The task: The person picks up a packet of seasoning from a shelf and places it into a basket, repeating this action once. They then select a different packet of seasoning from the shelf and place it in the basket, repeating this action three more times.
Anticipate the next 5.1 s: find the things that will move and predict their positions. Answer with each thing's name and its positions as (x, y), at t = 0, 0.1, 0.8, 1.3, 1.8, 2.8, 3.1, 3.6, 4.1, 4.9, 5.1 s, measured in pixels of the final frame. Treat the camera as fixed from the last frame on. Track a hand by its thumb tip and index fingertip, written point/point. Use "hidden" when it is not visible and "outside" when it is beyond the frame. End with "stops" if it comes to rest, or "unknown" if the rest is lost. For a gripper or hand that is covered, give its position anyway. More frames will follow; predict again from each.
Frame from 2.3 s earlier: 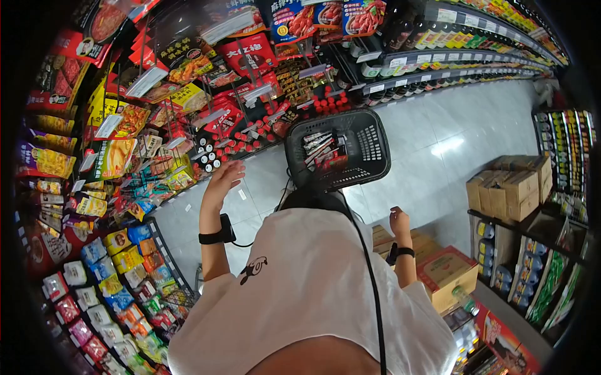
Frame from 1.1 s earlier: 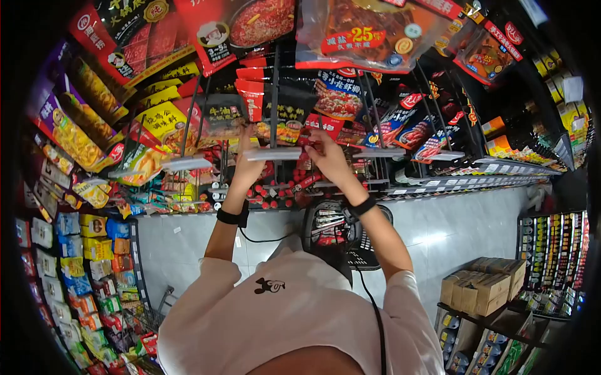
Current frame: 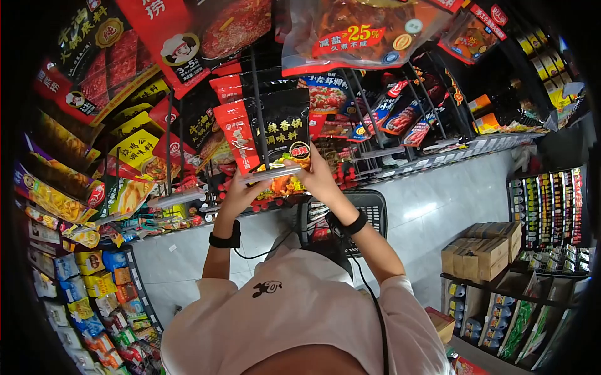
black and red spicy pot seasoning packet: (268, 141) (268, 145) (291, 204) (358, 208) (351, 237) (324, 218) (323, 214) (329, 221) stops
left hand: (269, 184)/(261, 160) (271, 187)/(262, 163) (297, 233)/(290, 216) (359, 239)/(353, 225) (342, 248)/(339, 244) (316, 226)/(315, 222) (317, 225)/(316, 223) (321, 227)/(319, 227) (330, 216)/(328, 214) (304, 214)/(300, 205) (264, 210)/(262, 200)
right hand: (289, 163)/(297, 146) (290, 167)/(297, 152) (320, 228)/(329, 202) (371, 222)/(370, 211) (357, 243)/(356, 242) (334, 223)/(336, 220) (330, 223)/(334, 217) (325, 232)/(324, 226) (374, 229)/(374, 225) (433, 204)/(429, 198) (389, 203)/(383, 198)

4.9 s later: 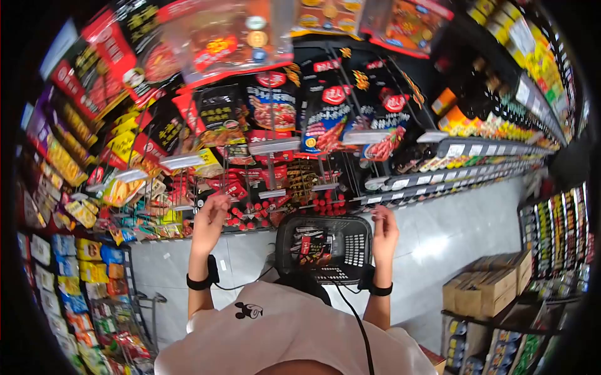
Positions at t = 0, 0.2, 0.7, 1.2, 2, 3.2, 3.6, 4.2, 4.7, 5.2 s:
black and red spicy pot seasoning packet: (212, 112) (212, 112) (212, 122) (214, 123) (205, 161) (331, 249) (318, 264) (310, 256) (309, 248) (309, 248)
left hand: (225, 206)/(226, 200) (195, 198)/(196, 192) (194, 150)/(187, 138) (204, 143)/(197, 134) (197, 175)/(195, 165) (316, 253)/(321, 244) (305, 264)/(309, 258) (302, 256)/(302, 256) (299, 253)/(296, 254) (298, 251)/(296, 252)
right hand: (380, 214)/(377, 208) (316, 207)/(311, 201) (238, 147)/(244, 130) (222, 137)/(234, 124) (214, 164)/(219, 149) (337, 256)/(338, 249) (323, 273)/(324, 267) (315, 262)/(316, 261) (314, 253)/(320, 250) (312, 262)/(311, 261)

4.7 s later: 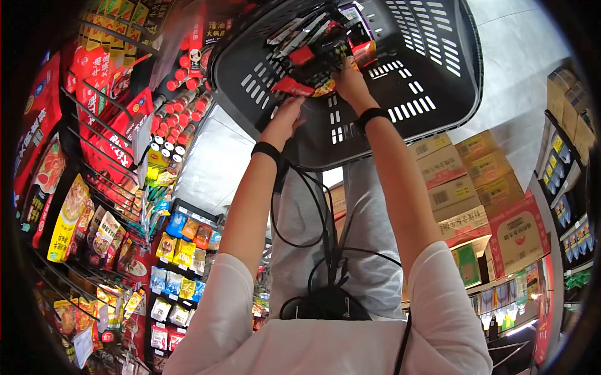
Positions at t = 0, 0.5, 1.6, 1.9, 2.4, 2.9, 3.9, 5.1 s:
left hand: (302, 98)/(299, 96) (294, 100)/(295, 97) outside/(129, 371) outside/(113, 374) (85, 358)/(74, 347) unknown
right hand: (334, 73)/(344, 57) (341, 95)/(339, 89) unknown

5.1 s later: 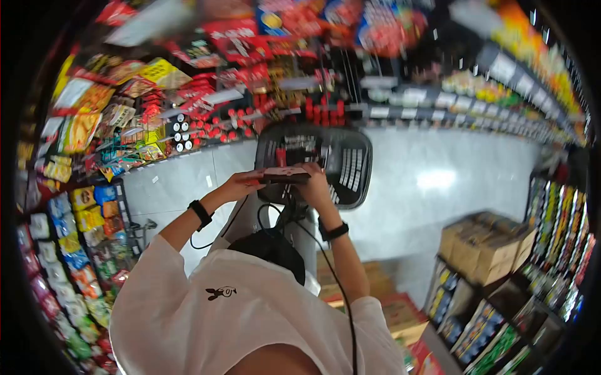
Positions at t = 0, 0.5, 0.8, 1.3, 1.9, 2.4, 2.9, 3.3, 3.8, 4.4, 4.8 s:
black and red spicy pot seasoning packet: (285, 175) (317, 191) (330, 173) (326, 171) (324, 170) (329, 163) stops
left hand: (261, 188)/(262, 177) (307, 194)/(312, 183) (327, 174)/(329, 166) (320, 167)/(317, 167) (319, 167)/(317, 167) (320, 167)/(320, 168) (320, 172)/(320, 173) (315, 168)/(315, 169) (287, 147)/(290, 146) (168, 166)/(176, 158) (133, 139)/(139, 127)
right hand: (296, 181)/(297, 168) (325, 197)/(329, 188) (333, 181)/(338, 176) (337, 179)/(338, 176) (332, 175)/(336, 174) (334, 176)/(337, 176) (331, 174)/(341, 165) (328, 173)/(329, 168) (367, 190)/(367, 186) (383, 194)/(382, 184) (230, 149)/(222, 132)

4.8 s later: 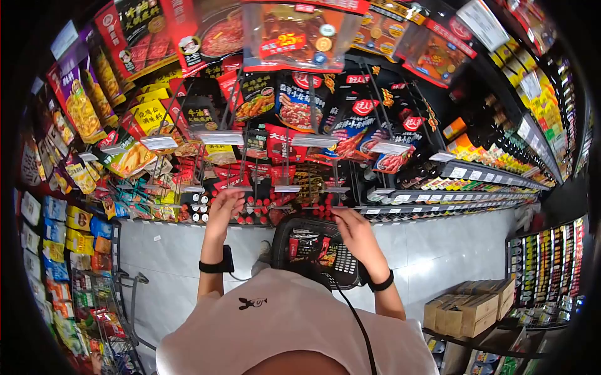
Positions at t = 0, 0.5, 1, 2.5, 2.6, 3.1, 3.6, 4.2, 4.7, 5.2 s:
black and red spicy pot seasoning packet: (248, 94) (248, 94) (250, 95) (244, 143) (242, 143) (256, 186) (327, 236) (320, 266) (328, 257) (330, 250)
left hand: (234, 198)/(239, 191) (242, 134)/(232, 123) (237, 114)/(226, 101) (239, 166)/(241, 157) (238, 163)/(240, 162) (256, 200)/(259, 190) (325, 243)/(327, 236) (324, 261)/(322, 263) (324, 257)/(323, 255) (330, 257)/(329, 253)
right hand: (340, 220)/(337, 211) (265, 147)/(265, 134) (267, 108)/(271, 100) (258, 151)/(261, 147) (257, 155)/(260, 149) (280, 194)/(289, 184) (338, 246)/(336, 245) (325, 270)/(323, 275) (338, 257)/(340, 260) (334, 257)/(338, 254)

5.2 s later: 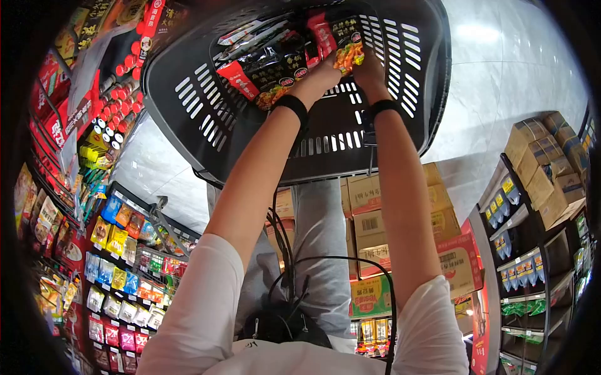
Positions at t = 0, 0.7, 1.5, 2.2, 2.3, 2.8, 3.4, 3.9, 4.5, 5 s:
left hand: (339, 73)/(337, 54) (125, 187)/(135, 154) unknown
right hand: (354, 59)/(362, 49) (439, 189)/(445, 176) unknown

